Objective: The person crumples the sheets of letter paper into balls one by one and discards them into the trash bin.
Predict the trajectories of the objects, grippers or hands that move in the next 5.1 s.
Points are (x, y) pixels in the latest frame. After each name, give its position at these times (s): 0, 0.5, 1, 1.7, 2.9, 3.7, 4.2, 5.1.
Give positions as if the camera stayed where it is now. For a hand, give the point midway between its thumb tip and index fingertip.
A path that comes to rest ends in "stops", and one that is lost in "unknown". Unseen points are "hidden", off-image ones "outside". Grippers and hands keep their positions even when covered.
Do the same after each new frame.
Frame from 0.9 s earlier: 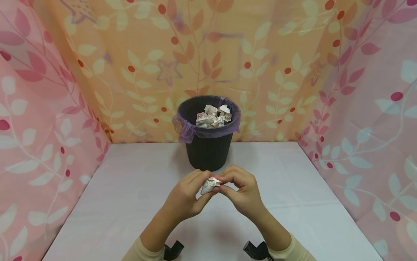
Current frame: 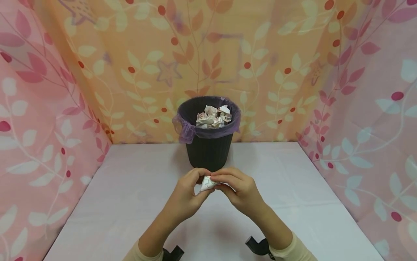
crumpled white paper ball: (208, 183) (212, 182) (210, 184) (210, 185) (217, 169) (219, 159) (224, 109) (200, 81)
left hand: (212, 185) (213, 181) (214, 186) (212, 177) (182, 113) (185, 116) unknown
right hand: (212, 184) (215, 184) (212, 185) (213, 187) (219, 172) (221, 159) (225, 109) (198, 78)

